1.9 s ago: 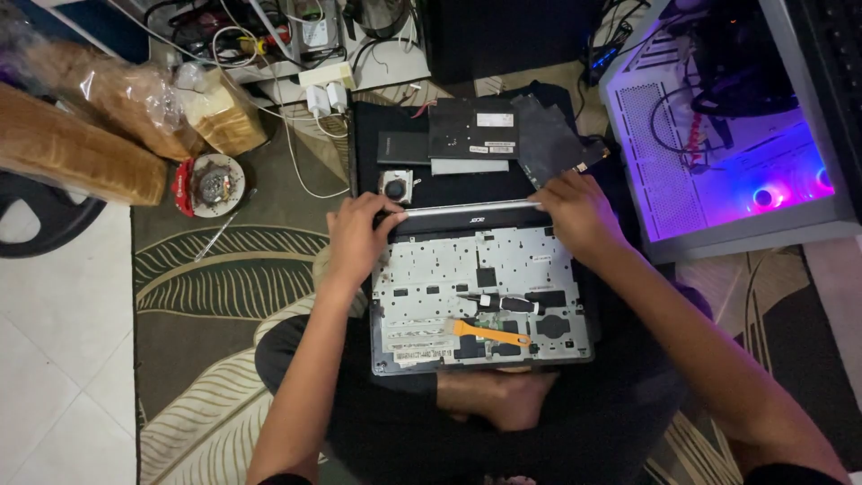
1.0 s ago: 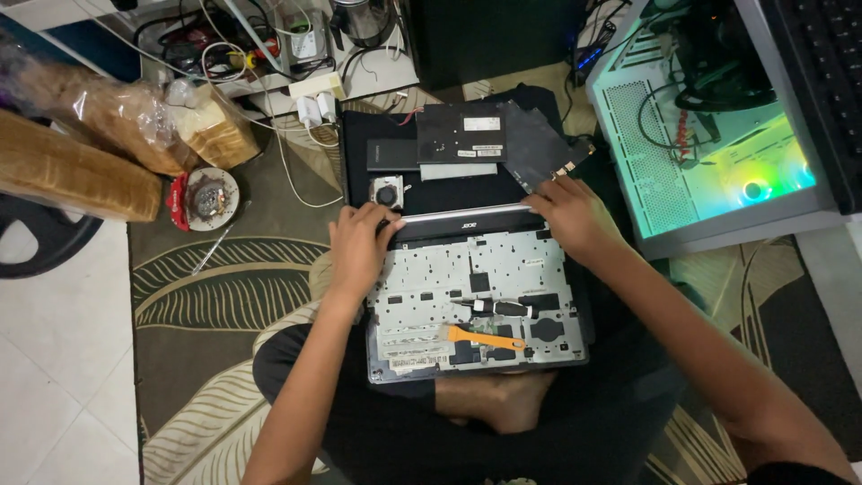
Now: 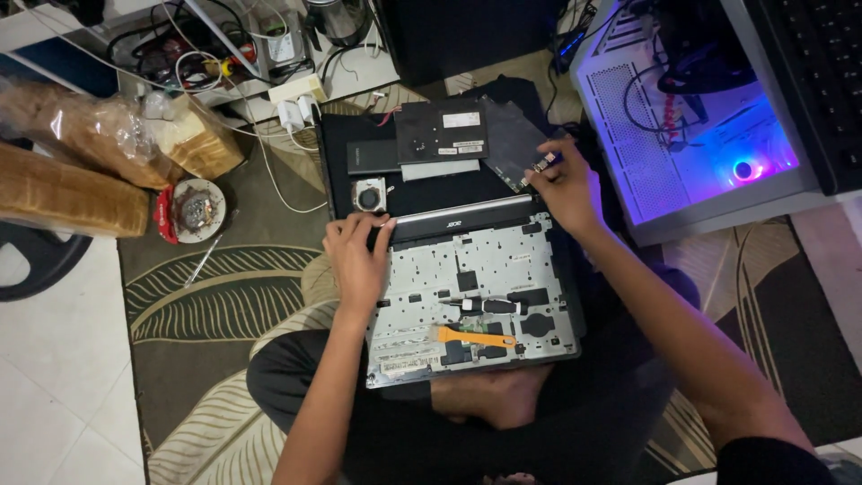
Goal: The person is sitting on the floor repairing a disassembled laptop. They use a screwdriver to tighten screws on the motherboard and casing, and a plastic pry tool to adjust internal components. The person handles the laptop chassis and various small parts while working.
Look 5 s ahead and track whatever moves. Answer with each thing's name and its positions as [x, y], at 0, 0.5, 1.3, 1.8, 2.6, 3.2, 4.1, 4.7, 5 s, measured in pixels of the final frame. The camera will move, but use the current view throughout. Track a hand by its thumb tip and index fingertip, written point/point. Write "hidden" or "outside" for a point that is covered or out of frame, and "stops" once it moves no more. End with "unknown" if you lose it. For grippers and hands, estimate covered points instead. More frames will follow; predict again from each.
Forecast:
motherboard with black backing: [516, 141] [498, 135] stops
left hand: [392, 222]/[388, 225] [394, 227]/[394, 224] [395, 229]/[395, 228] [398, 224]/[396, 223] [454, 215]/[450, 219] [454, 212]/[450, 216] [451, 212]/[451, 214] [399, 224]/[396, 220] [402, 222]/[397, 219]
right hand: [530, 175]/[538, 157] [534, 202]/[535, 195] [521, 208]/[527, 204] [508, 209]/[512, 209] [483, 213]/[485, 211] [480, 208]/[495, 206] [504, 205]/[518, 202] [507, 204]/[517, 202] [511, 205]/[517, 203]

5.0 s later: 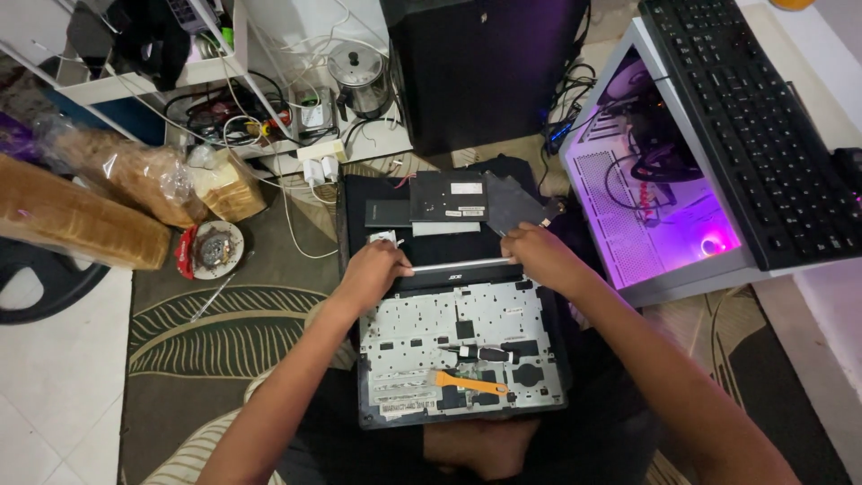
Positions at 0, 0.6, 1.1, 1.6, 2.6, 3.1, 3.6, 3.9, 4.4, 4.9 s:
left hand: [413, 273]/[409, 270] [404, 273]/[401, 271] [401, 271]/[399, 273] [456, 263]/[456, 255] [459, 258]/[458, 261] [458, 258]/[457, 262] [459, 259]/[458, 261] [459, 258]/[458, 262] [440, 261]/[447, 256] [395, 264]/[391, 263]
right hand: [513, 264]/[518, 262] [514, 262]/[517, 263] [514, 264]/[510, 259] [471, 257]/[473, 257] [524, 254]/[530, 248] [521, 258]/[532, 255] [513, 247]/[519, 250] stops

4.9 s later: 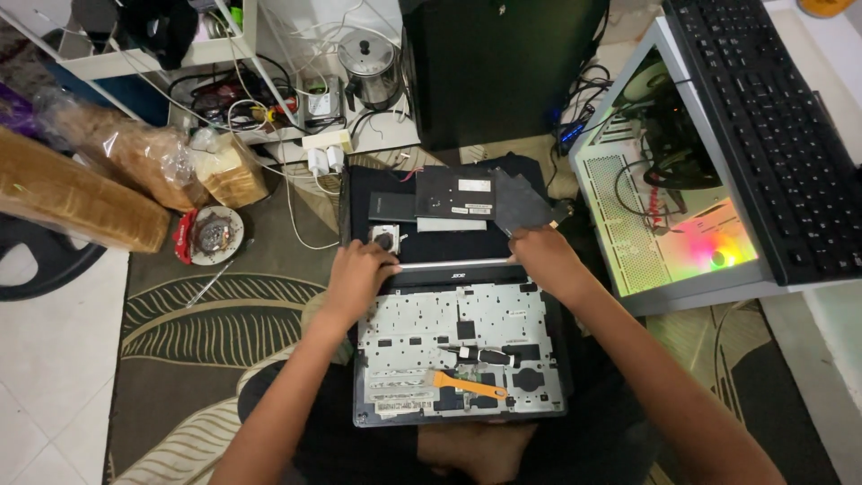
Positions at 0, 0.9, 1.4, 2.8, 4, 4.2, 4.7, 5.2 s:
open Acer laptop chassis: [459, 341] [460, 342] [468, 333] [485, 328] [471, 322] stops
left hand: [399, 266]/[395, 265] [396, 267]/[390, 267] [405, 265]/[397, 247] [402, 345]/[404, 331] [380, 266]/[371, 261] [382, 266]/[373, 259] [384, 272]/[374, 258] [383, 263]/[374, 257]
right hand: [518, 257]/[520, 257] [512, 252]/[515, 259] [511, 250]/[524, 251] [607, 263]/[613, 252] [549, 265]/[564, 255] stops

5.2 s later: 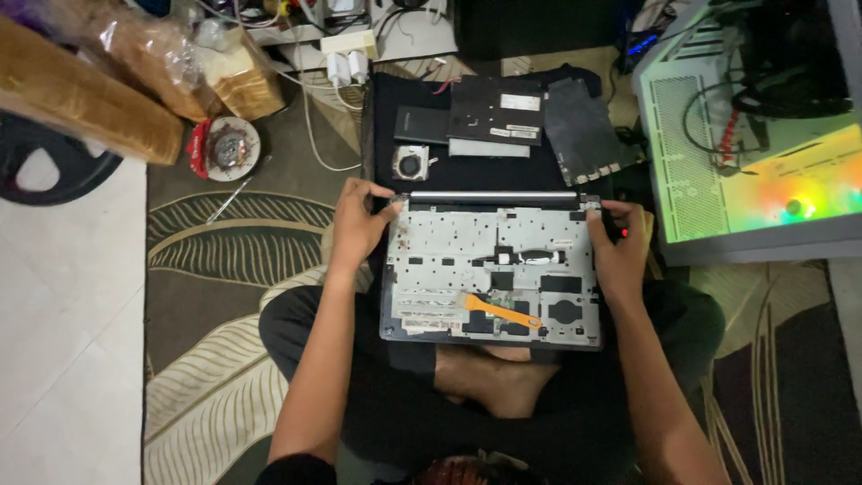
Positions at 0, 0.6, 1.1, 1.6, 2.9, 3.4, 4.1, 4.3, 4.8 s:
left hand: [400, 203]/[390, 196] [512, 207]/[514, 193] [577, 218]/[569, 198] [580, 211]/[573, 201] [412, 232]/[400, 200] [412, 232]/[401, 200] [363, 264]/[344, 259] [384, 324]/[391, 335] [415, 328]/[392, 333]
right hand: [592, 213]/[606, 207] [593, 209]/[605, 205] [590, 210]/[597, 201] [600, 209]/[606, 202] [606, 209]/[606, 200] [606, 210]/[606, 200] [611, 213]/[614, 204] stops

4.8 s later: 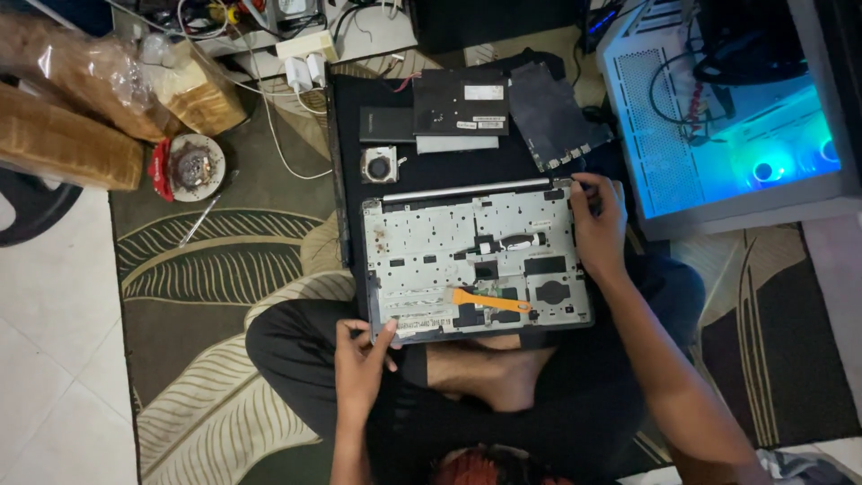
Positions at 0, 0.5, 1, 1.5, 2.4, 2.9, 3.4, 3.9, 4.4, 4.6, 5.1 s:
motherboard with black backing: [550, 119] [548, 116] [591, 106] [538, 177] [527, 217] [527, 223] [522, 224] stops
black and white screwdriver: [504, 244] [504, 244] [504, 244] [499, 236] [443, 246] [439, 240] [442, 254] [455, 265] stops
left hand: [390, 326]/[368, 333] [388, 321]/[364, 338] [389, 293]/[382, 299] [508, 249]/[504, 223] [447, 254]/[453, 234] [450, 249]/[445, 228] [461, 257]/[453, 237] [464, 273]/[466, 259] [467, 273]/[464, 261] [467, 273]/[463, 261] [459, 267]/[461, 245]
right hand: [576, 188]/[574, 177] [597, 128]/[602, 132] [622, 164]/[641, 158] [613, 197]/[617, 205] [579, 250]/[558, 248] [588, 259]/[567, 252] [570, 281]/[556, 256] [578, 259]/[579, 237] [571, 260]/[576, 233] [570, 258]/[575, 231] [495, 277]/[501, 233]

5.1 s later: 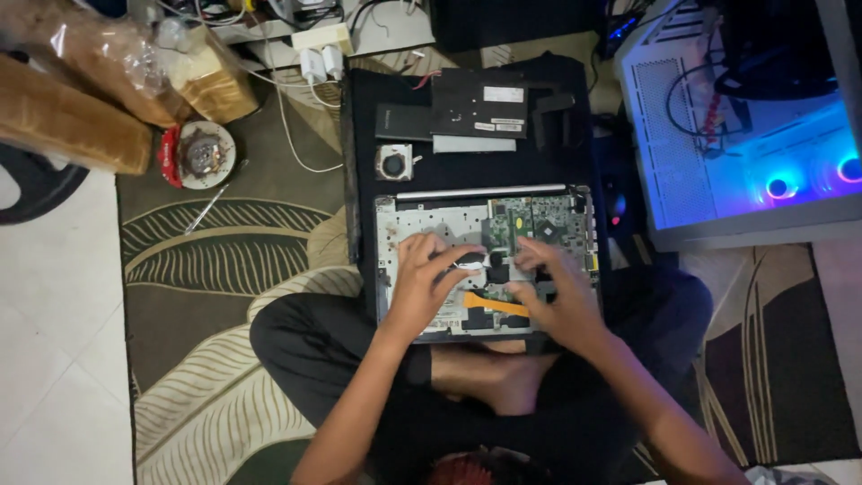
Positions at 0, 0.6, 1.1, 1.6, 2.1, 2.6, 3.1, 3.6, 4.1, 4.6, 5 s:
black and white screwdriver: [470, 263] [553, 245] [521, 268] [656, 330] [648, 326] [645, 326] [646, 322] [627, 264] [524, 248] stops
left hand: [474, 272]/[478, 249] [472, 263]/[474, 240] [474, 261]/[472, 248] [461, 150]/[464, 134] [464, 134]/[458, 132] [464, 132]/[456, 132] [463, 133]/[458, 136] [466, 262]/[472, 271] [456, 258]/[462, 261] [461, 261]/[463, 265] [466, 261]/[467, 263]
right hand: [510, 283]/[520, 240] [595, 247]/[570, 239] [550, 275]/[537, 264] [695, 324]/[674, 329] [678, 319]/[664, 325] [676, 320]/[663, 324] [686, 315]/[670, 316] [620, 267]/[684, 245] [519, 252]/[557, 224] [515, 251]/[554, 227] [515, 254]/[562, 227]

